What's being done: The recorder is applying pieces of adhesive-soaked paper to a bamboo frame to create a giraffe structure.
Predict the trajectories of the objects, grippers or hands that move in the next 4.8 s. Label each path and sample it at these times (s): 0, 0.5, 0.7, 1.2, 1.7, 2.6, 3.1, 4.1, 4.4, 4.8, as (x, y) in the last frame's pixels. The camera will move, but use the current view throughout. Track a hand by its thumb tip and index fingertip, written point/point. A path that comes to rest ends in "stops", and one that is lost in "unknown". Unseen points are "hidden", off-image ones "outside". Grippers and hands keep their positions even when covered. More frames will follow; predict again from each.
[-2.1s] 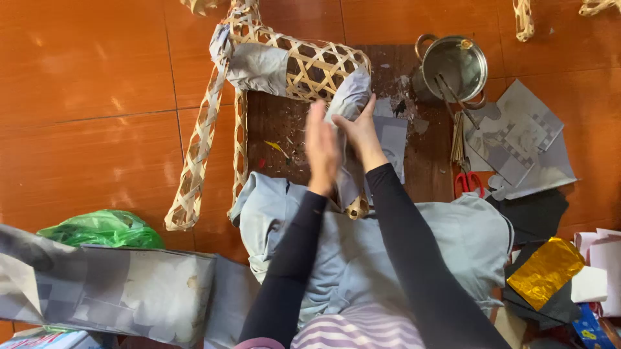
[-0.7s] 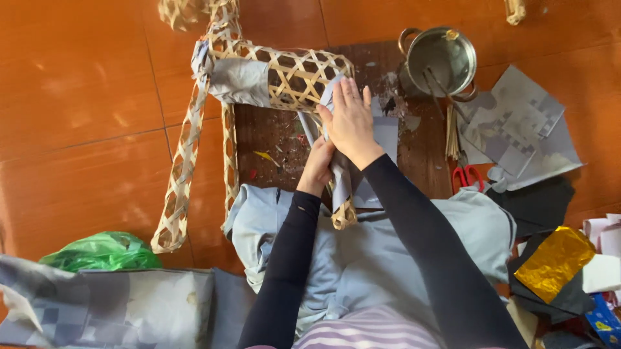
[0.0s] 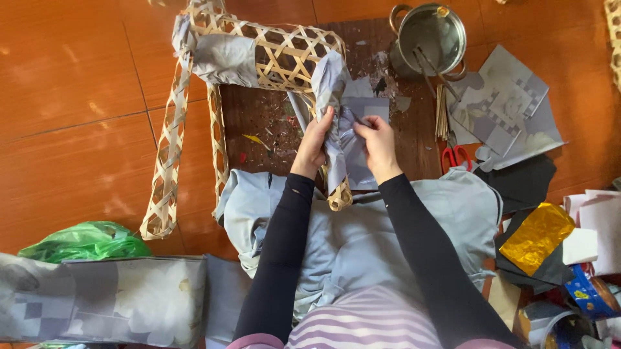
woven bamboo giraffe frame: (260, 58) (257, 60) (256, 62) (258, 58) (259, 61) (198, 27) stops
grey patterned paper sheet: (335, 121) (327, 114) (323, 109) (326, 119) (333, 159) (265, 70) stops
grey patterned paper sheet: (369, 110) (369, 110) (369, 110) (369, 110) (369, 110) (358, 121) (352, 142) (347, 133) (346, 133) (342, 122)
long glue brush: (437, 74) (437, 74) (437, 74) (437, 74) (437, 74) (437, 74) (437, 74) (427, 93) (376, 163) (321, 129)
left hand: (329, 108)/(340, 107) (319, 109)/(339, 124) (313, 112)/(331, 119) (308, 115)/(335, 111) (309, 119)/(330, 109) (340, 152)/(335, 146) (312, 161)/(311, 153) (313, 155)/(316, 154) (313, 153)/(316, 150) (317, 153)/(322, 158)
right hand: (355, 126)/(358, 116) (335, 108)/(334, 114) (328, 114)/(323, 118) (331, 89)/(325, 82) (314, 85)/(295, 60) (327, 152)/(329, 131) (369, 93)/(376, 76) (437, 125)/(425, 125) (396, 187)/(391, 171) (340, 165)/(336, 141)

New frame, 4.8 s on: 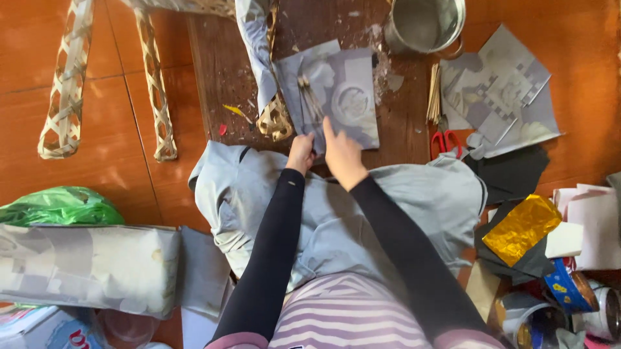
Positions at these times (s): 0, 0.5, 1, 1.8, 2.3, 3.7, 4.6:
long glue brush: (313, 102) (372, 170) (367, 126) (375, 157) (371, 87) (430, 41) (426, 58)
right hand: (334, 143)/(330, 117) (389, 200)/(385, 183) (377, 163)/(376, 146) (393, 194)/(391, 173) (369, 120)/(377, 100) (437, 68)/(444, 73) (335, 138)/(337, 136)

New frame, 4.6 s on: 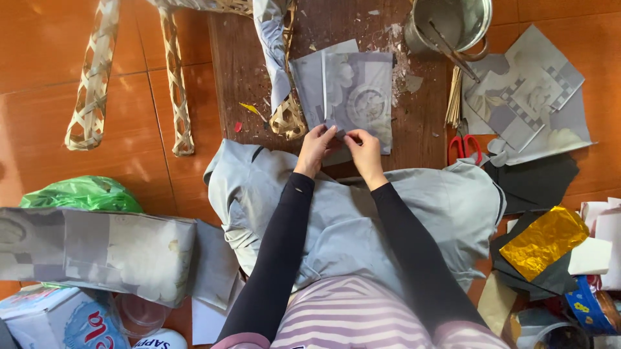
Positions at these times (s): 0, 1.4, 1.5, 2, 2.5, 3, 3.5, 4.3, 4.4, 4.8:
woven bamboo giraffe frame: (209, 5) (209, 5) (209, 5) (209, 5) (209, 5) outside outside (206, 42) (204, 40) (204, 23)
grey patterned paper sheet: (358, 100) (363, 101) (366, 101) (387, 114) (508, 127) (439, 144) (394, 222) (357, 209) (339, 178) (282, 134)
grey patterned paper sheet: hidden hidden hidden (352, 132) (258, 98) stops
left hand: (334, 126)/(336, 130) (336, 126)/(328, 120) (339, 130)/(330, 118) (328, 148)/(331, 139) (274, 163)/(277, 151) (159, 41)/(157, 33) (337, 145)/(332, 137) (294, 195)/(306, 164) (282, 175)/(282, 143) (225, 114)/(205, 95)
right hand: (346, 136)/(348, 134) (346, 136)/(346, 134) (344, 138)/(344, 135) (410, 115)/(411, 115) (522, 183)/(533, 190) (460, 177)/(469, 178) (429, 262)/(420, 253) (292, 176)/(286, 172) (263, 142)/(256, 135) (204, 87)/(202, 78)

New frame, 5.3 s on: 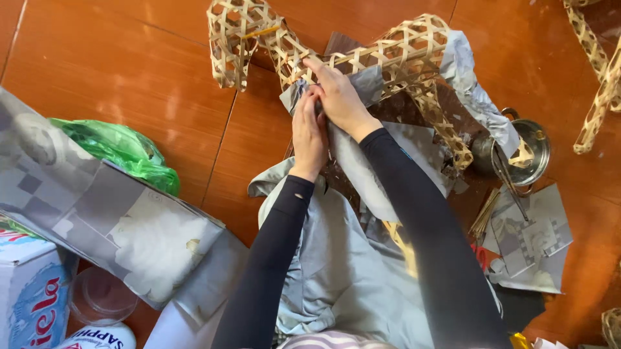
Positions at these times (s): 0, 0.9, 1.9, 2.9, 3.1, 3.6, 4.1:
woven bamboo giraffe frame: (367, 68) (374, 79) (372, 75) (372, 66) (374, 63) (371, 66) (374, 69)
grey patterned paper sheet: (357, 170) (350, 178) (343, 164) (350, 168) (347, 161) (349, 164) (345, 163)
left hand: (320, 113)/(314, 92) (320, 116)/(315, 89) (306, 120)/(307, 125) (337, 121)/(313, 109) stops
right hand: (315, 86)/(307, 60) (328, 146)/(338, 121) (323, 137)/(322, 129) (357, 125)/(348, 108) (345, 113)/(332, 89) (394, 90)/(382, 92) (378, 150)/(370, 147)

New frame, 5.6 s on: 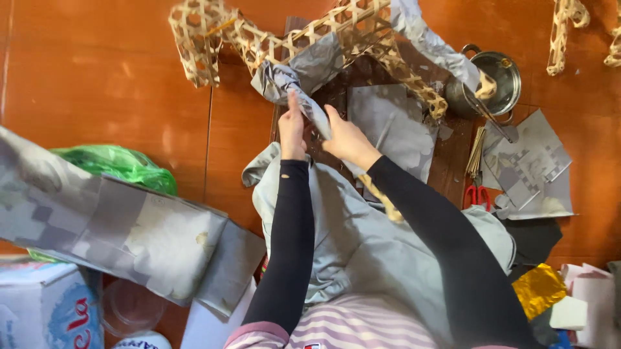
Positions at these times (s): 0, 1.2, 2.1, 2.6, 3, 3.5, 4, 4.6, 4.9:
woven bamboo giraffe frame: (325, 41) (324, 24) (301, 28) stops
grey patterned paper sheet: (315, 116) (335, 100) stops
grey patterned paper sheet: (403, 141) (392, 162) (373, 135) (371, 135) (368, 131) (366, 127) (367, 127) (375, 130) (369, 129)
long glue brush: (488, 116) (488, 116) (484, 113) (467, 134) (395, 123) (366, 171) (387, 169) (374, 114) (434, 133)
left hand: (294, 94)/(307, 108) (318, 121)/(331, 119) (343, 163)/(340, 154) (345, 164)/(343, 158) (341, 163)/(342, 166) (339, 154)/(343, 156) (336, 151)/(338, 151) stops
right hand: (321, 141)/(327, 106) (357, 175)/(364, 176) (484, 129)/(483, 130) (470, 172)/(458, 165) (398, 159)/(399, 139) (372, 216)/(371, 193) (392, 211)/(395, 193) (377, 153)/(382, 136) (431, 160)/(431, 154)

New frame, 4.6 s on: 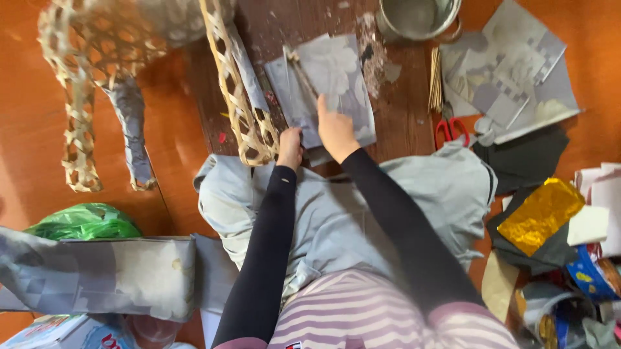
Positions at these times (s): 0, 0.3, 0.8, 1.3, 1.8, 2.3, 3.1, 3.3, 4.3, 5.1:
woven bamboo giraffe frame: (141, 27) (141, 27) (141, 27) (141, 27) (141, 27) (130, 50) (198, 61) (210, 59) (220, 43) (213, 37)
grey patterned paper sheet: (332, 87) (326, 89) (327, 93) (335, 104) (332, 102) (386, 131) (330, 156) (323, 127) (307, 105) (299, 105)
long glue brush: (305, 78) (374, 73) (372, 121) (414, 27) (431, 50) stops
left hand: (299, 126)/(298, 131) (299, 126)/(300, 128) (302, 127)/(302, 128) (311, 129)/(316, 133) (317, 128)/(322, 136) (251, 82)/(255, 73) (263, 105)/(293, 105) (285, 120)/(288, 120) (264, 102)/(269, 98) (266, 106)/(272, 109)
right hand: (330, 116)/(329, 95) (385, 105)/(385, 97) (387, 146)/(388, 144) (419, 54)/(403, 65) (329, 149)/(323, 133) (398, 166)/(375, 160) (292, 83)/(304, 81) (288, 56)/(296, 52) (306, 8)/(317, 17) (304, 49)/(312, 26)

